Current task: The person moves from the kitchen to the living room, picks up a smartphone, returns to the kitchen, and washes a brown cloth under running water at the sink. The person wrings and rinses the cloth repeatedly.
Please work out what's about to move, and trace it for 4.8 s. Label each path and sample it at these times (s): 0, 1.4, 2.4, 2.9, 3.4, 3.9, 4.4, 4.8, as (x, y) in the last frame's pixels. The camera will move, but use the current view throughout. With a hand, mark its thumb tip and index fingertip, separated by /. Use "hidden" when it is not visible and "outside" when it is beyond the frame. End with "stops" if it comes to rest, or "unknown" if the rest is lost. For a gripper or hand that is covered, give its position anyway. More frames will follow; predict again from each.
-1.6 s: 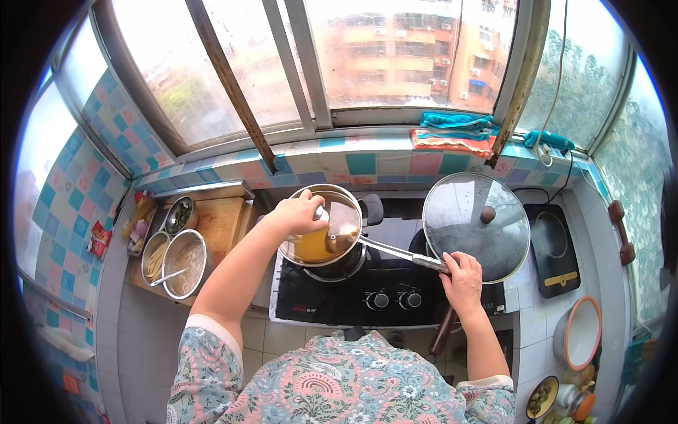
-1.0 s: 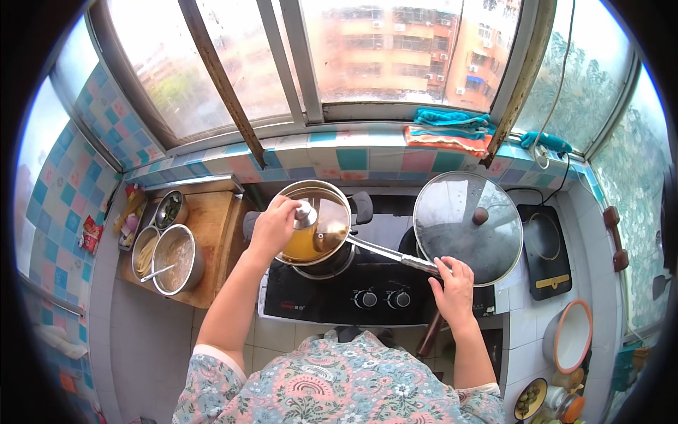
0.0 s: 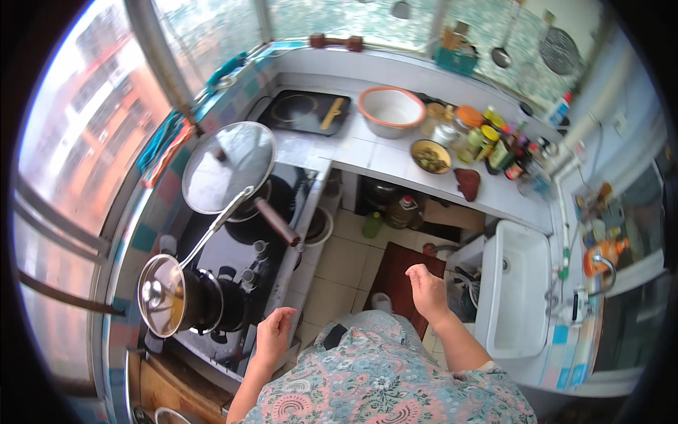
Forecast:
brown cloth: (467, 183) (468, 179) (520, 397) outside outside hidden hidden hidden
left hand: (288, 315)/(292, 312) (460, 206)/(467, 188) (524, 386)/(512, 403) outside outside unknown
right hand: (412, 270)/(410, 271) (521, 303)/(526, 295) (504, 409)/(503, 401) outside outside unknown

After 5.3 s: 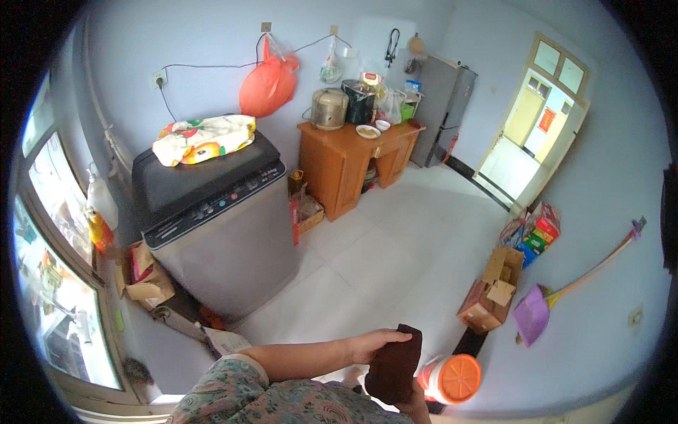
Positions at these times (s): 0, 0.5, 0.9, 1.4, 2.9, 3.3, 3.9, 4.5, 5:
brown cloth: (394, 366) (422, 254) (405, 192) (417, 168) (438, 131) (452, 132) (452, 130) (437, 117) (437, 117)
brown cloth: hidden (413, 123) (413, 123) (413, 123) (413, 123) (414, 122) (421, 117) (430, 107) (434, 110)
left hand: (406, 334)/(413, 343) (417, 240)/(416, 241) (394, 177)/(401, 185) (413, 155)/(414, 163) (417, 129)/(415, 133) (416, 132)/(408, 126) (418, 119)/(418, 124) (427, 108)/(431, 111) (406, 113)/(405, 115)
right hand: (411, 378)/(396, 367) (434, 250)/(425, 247) (409, 193)/(408, 190) (423, 167)/(421, 168) (443, 128)/(443, 131) (455, 130)/(455, 132) (454, 127)/(452, 130) (437, 113)/(433, 117) (438, 115)/(437, 116)

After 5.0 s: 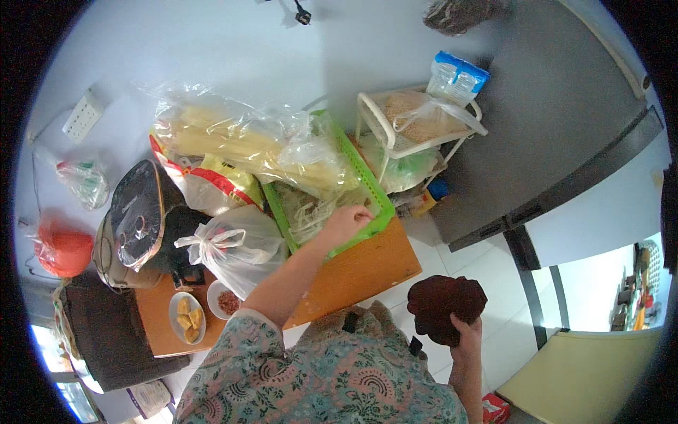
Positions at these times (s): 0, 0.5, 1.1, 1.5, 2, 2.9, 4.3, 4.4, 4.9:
brown cloth: (442, 322) (430, 306) (482, 294) (516, 264) (507, 255) (499, 257) (537, 243) (537, 243) (534, 224)
brown cloth: (446, 298) (432, 279) (486, 268) (519, 241) (504, 232) (496, 231) (543, 222) (543, 221) (540, 202)
small metal hook: (366, 215) (371, 198) (378, 177) (383, 172) (360, 132) hidden hidden hidden hidden
left hand: (369, 223)/(369, 221) (354, 213)/(357, 205) (387, 179)/(386, 180) (393, 167)/(389, 169) (364, 132)/(359, 129) (357, 144)/(365, 125) (462, 139)/(466, 134) (459, 139)/(461, 133) (450, 139)/(451, 137)
right hand: (450, 315)/(459, 297) (444, 299)/(450, 283) (495, 285)/(494, 273) (524, 253)/(520, 241) (516, 244)/(513, 233) (512, 245)/(510, 235) (542, 235)/(537, 228) (543, 235)/(537, 227) (541, 219)/(535, 212)

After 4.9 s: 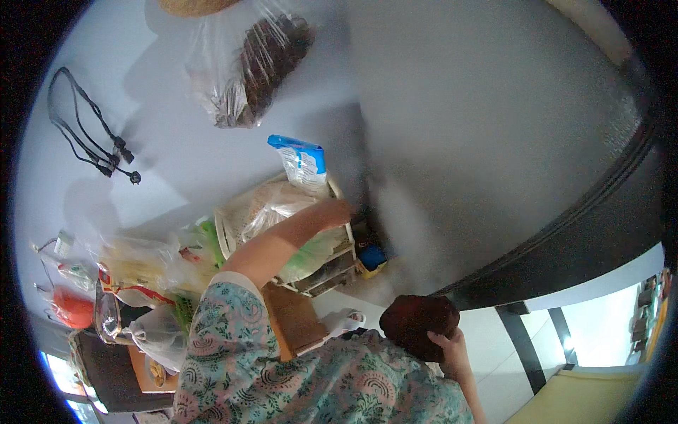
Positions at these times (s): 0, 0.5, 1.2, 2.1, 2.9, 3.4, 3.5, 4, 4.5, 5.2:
brown cloth: (420, 339) (394, 313) (391, 320) (350, 236) (348, 248) stops
brown cloth: (420, 318) (396, 288) (397, 298) hidden hidden hidden hidden hidden hidden hidden
left hand: (336, 223)/(340, 219) (353, 195)/(357, 190) (343, 187)/(345, 183) (340, 190)/(344, 187) (346, 183)/(347, 183) (348, 188)/(352, 184) (347, 189)/(351, 185) (358, 188)/(361, 186) (348, 188)/(351, 186) (339, 189)/(341, 188)
right hand: (431, 333)/(432, 318) (404, 303)/(409, 289) (403, 312)/(410, 297) (363, 238)/(351, 200) (355, 237)/(348, 196) (356, 237)/(348, 195) (356, 238)/(350, 196) (353, 240)/(349, 198) (351, 237)/(347, 196) (347, 236)/(341, 198)

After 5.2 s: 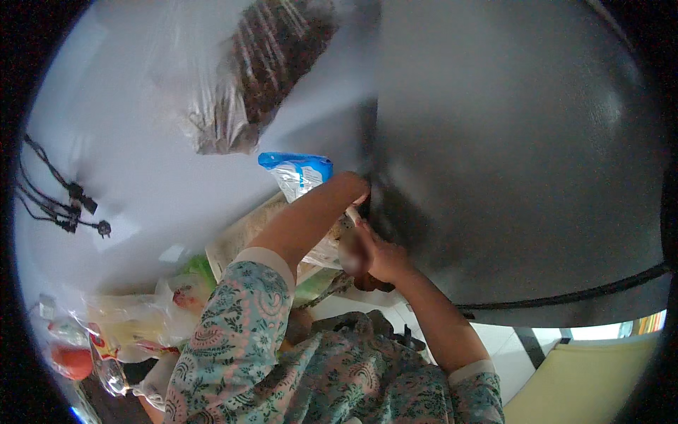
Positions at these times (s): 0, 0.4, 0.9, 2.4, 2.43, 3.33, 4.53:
brown cloth: (370, 278) (391, 267) (387, 258) (400, 263) (400, 263) (390, 336) (425, 413)
brown cloth: hidden hidden hidden (390, 249) (390, 248) (361, 364) outside
blue and white plastic packet: (298, 174) (298, 174) (298, 174) (263, 238) (261, 240) (266, 232) (266, 232)
left hand: (346, 201)/(348, 200) (371, 215)/(377, 208) (326, 290)/(321, 280) (275, 266)/(260, 238) (277, 267)/(259, 238) (347, 363)/(348, 331) (288, 416)/(310, 415)
right hand: (368, 261)/(360, 220) (391, 249)/(376, 212) (384, 243)/(363, 213) (409, 244)/(397, 197) (408, 245)/(397, 198) (394, 327)/(379, 298) (460, 395)/(438, 392)

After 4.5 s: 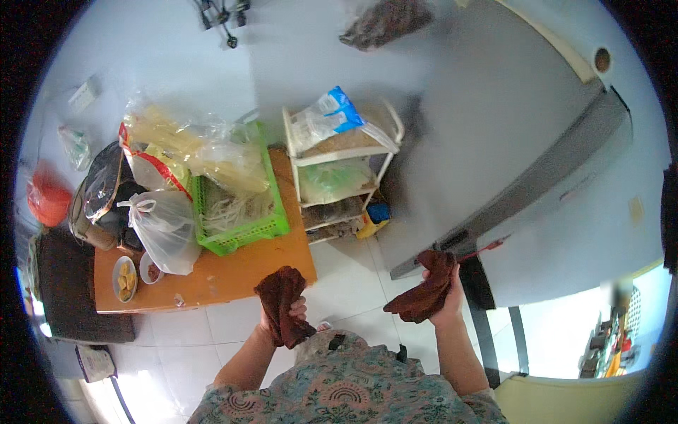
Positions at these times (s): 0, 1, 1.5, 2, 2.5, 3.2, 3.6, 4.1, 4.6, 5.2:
brown cloth: (424, 288) (547, 387) (558, 363) (573, 364) (583, 362) (600, 342) (603, 339) (607, 325) (618, 312) (629, 301)
brown cloth: (284, 305) (512, 392) (545, 357) (567, 353) (579, 354) (594, 325) (604, 328) (608, 310) (618, 296) (627, 291)
left hand: (276, 283)/(301, 284) (529, 382)/(538, 367) (561, 349)/(557, 353) (577, 360)/(569, 362) (588, 349)/(585, 351) (598, 327)/(596, 328) (608, 326)/(607, 329) (612, 307)/(611, 308) (620, 296)/(619, 297) (628, 287)/(629, 289)
right hand: (458, 265)/(439, 258) (554, 395)/(556, 380) (566, 369)/(564, 362) (574, 368)/(575, 367) (581, 374)/(580, 372) (606, 352)/(604, 349) (602, 348)/(599, 345) (606, 336)/(605, 335) (617, 326)/(617, 325) (627, 318)/(629, 313)

